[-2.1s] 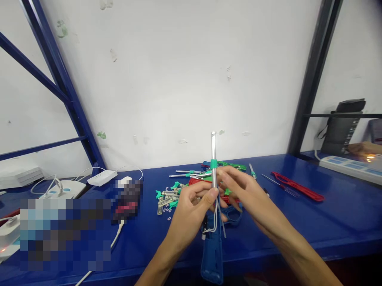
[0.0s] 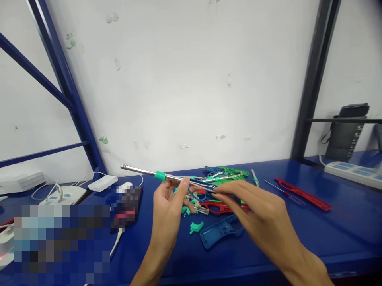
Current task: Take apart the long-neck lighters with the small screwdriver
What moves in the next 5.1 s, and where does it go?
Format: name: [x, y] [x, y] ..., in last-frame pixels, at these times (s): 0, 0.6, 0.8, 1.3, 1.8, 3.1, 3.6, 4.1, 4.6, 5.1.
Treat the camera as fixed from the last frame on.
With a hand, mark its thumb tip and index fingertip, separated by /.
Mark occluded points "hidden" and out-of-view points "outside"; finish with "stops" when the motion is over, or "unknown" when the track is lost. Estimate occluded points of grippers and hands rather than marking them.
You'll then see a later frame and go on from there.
right hand: [221, 195]/[216, 192] [222, 194]/[214, 193] [223, 196]/[213, 194] [220, 197]/[212, 195] [218, 194]/[213, 195] [219, 191]/[215, 193] [220, 193]/[216, 194] [222, 197]/[213, 195] [224, 196]/[219, 199] [224, 200]/[219, 205]

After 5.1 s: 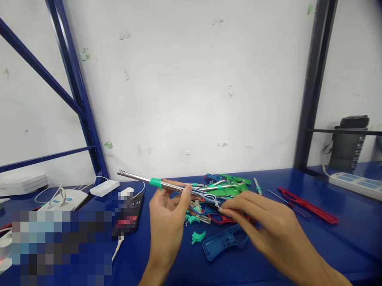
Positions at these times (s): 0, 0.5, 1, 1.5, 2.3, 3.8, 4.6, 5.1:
opened blue long-neck lighter: [195, 194] [195, 195] [199, 198] [203, 206] [208, 212] [206, 209] [214, 216] [215, 267]
left hand: [194, 186]/[186, 188] [195, 185]/[187, 188] [198, 189]/[190, 187] [204, 192]/[196, 191] [210, 197]/[201, 196] [212, 197]/[202, 195] [216, 200]/[208, 199] [215, 248]/[206, 252]
right hand: [228, 210]/[223, 214] [225, 211]/[221, 213] [219, 222]/[209, 196] [215, 238]/[206, 212] [216, 249]/[217, 231] [213, 229]/[214, 228] [222, 241]/[217, 230] outside/[223, 274]

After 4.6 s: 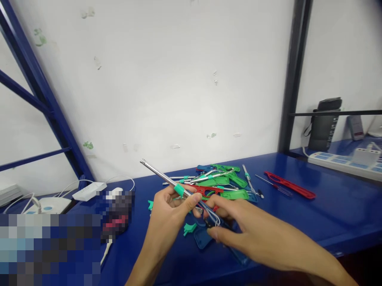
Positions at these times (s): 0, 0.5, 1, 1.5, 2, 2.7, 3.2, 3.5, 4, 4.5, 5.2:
opened blue long-neck lighter: [203, 207] [208, 257] [207, 258] [198, 253] [209, 251] [209, 248] [196, 251] stops
left hand: [203, 192]/[196, 191] [203, 238]/[196, 243] [174, 273]/outside [196, 264]/[204, 258] [200, 256]/[204, 258] [199, 252]/[205, 257] [175, 225]/[182, 226] [164, 210]/[173, 207] [167, 201]/[168, 198] [163, 206]/[166, 206] [164, 196]/[164, 196]
right hand: [210, 231]/[206, 220] [228, 282]/[213, 260] [209, 263]/[204, 250] [202, 255]/[199, 238] [226, 260]/[217, 253] [232, 260]/[211, 252] [234, 269]/[213, 251] [239, 250]/[227, 248] [242, 239]/[237, 231] [242, 240]/[243, 234] [240, 244]/[238, 237]

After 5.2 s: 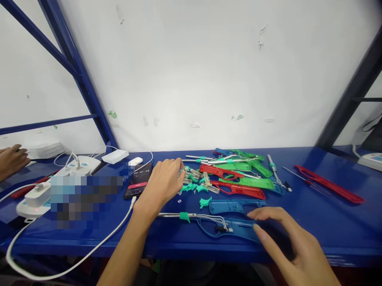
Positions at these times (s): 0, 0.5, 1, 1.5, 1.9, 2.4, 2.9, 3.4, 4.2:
clear gas tank with white valve: hidden [187, 163] [175, 158] [174, 160] [176, 161] [179, 161] [203, 178] [218, 181] [224, 181]
left hand: [182, 170]/[181, 170] [188, 166]/[190, 159] [181, 155]/[184, 149] [178, 157]/[183, 153] [179, 159]/[184, 155] [182, 161]/[186, 155] [220, 181]/[220, 182] [229, 182]/[239, 177] [233, 185]/[244, 178]
right hand: [260, 226]/[259, 219] [257, 229]/[259, 230] [189, 209]/[186, 205] [178, 199]/[180, 201] [172, 212]/[172, 215] [179, 198]/[178, 207] [236, 163]/[233, 160] [251, 178]/[247, 163] [249, 178]/[246, 170]

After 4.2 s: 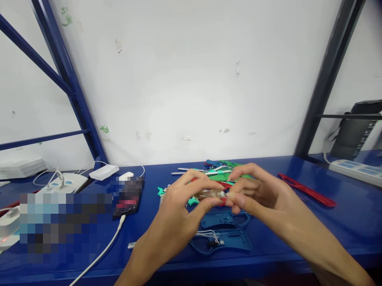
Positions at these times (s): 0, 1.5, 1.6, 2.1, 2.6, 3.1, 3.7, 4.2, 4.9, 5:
clear gas tank with white valve: [210, 194] [199, 194] [198, 193] [192, 190] [198, 189] [207, 197] [211, 200] [211, 199] [214, 200] [215, 200]
tiny metal valve clip: [227, 195] hidden hidden [216, 185] [220, 193] [218, 199] [219, 200] [217, 199] [220, 199] [220, 200]
left hand: [219, 197]/[227, 190] [220, 191]/[223, 193] [221, 190]/[223, 196] [216, 181]/[216, 193] [200, 178]/[204, 190] [211, 186]/[215, 197] [215, 189]/[214, 202] [214, 189]/[213, 202] [215, 191]/[210, 204] [216, 192]/[212, 205]
right hand: [230, 190]/[228, 183] [222, 190]/[223, 183] [222, 189]/[221, 182] [216, 189]/[206, 192] [221, 188]/[221, 205] [219, 198]/[221, 215] [223, 196]/[224, 214] [222, 198]/[225, 215] [222, 200]/[224, 214] [222, 202]/[225, 214]

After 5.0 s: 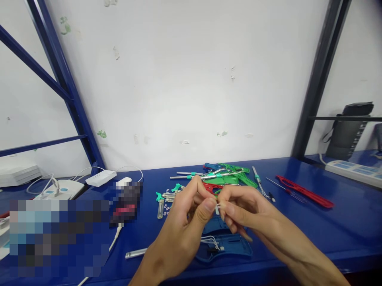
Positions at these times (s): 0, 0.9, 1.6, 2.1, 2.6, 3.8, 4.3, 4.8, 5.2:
clear gas tank with white valve: [214, 206] [226, 215] [217, 196] [215, 194] [216, 193] [224, 196] [223, 198] [225, 199] [224, 202]
tiny metal valve clip: [219, 205] hidden hidden hidden [205, 186] hidden hidden hidden hidden
left hand: [214, 197]/[211, 210] [227, 203]/[225, 212] [215, 187]/[219, 198] [204, 182]/[208, 194] [204, 181]/[203, 194] [212, 193]/[217, 206] [213, 193]/[215, 206] [214, 195]/[218, 213] [213, 197]/[216, 218]
right hand: [221, 207]/[224, 219] [224, 204]/[229, 226] [218, 192]/[219, 198] [208, 194]/[209, 193] [215, 195]/[203, 184] [221, 199]/[208, 190] [222, 197]/[208, 190] [229, 195]/[215, 192] [231, 196]/[215, 197]

